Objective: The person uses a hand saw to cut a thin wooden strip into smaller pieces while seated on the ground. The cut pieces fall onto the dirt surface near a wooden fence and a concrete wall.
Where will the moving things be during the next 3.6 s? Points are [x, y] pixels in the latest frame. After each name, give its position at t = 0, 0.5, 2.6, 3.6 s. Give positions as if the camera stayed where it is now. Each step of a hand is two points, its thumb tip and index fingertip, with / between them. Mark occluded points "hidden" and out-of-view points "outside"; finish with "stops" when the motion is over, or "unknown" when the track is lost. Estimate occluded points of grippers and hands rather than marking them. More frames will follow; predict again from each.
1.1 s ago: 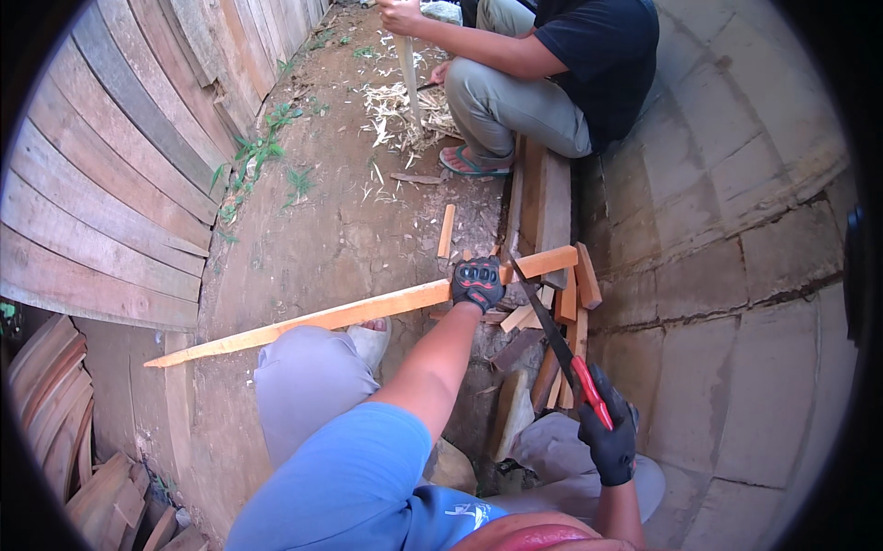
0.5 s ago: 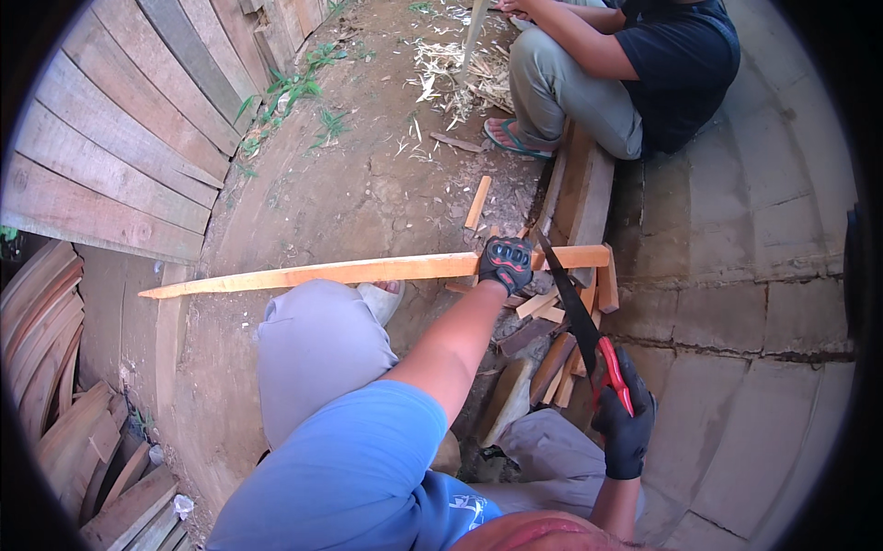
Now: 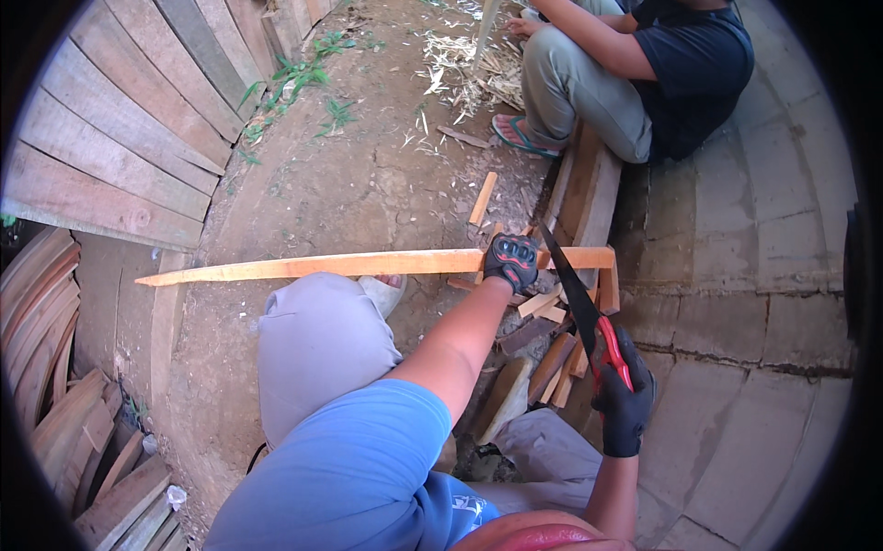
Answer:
hand saw with red handle and black blade: [589, 320] [590, 293] [580, 310] [579, 292]
right hand: [608, 369]/[619, 336] [615, 324]/[618, 292] [587, 352]/[601, 321] [593, 322]/[600, 304]

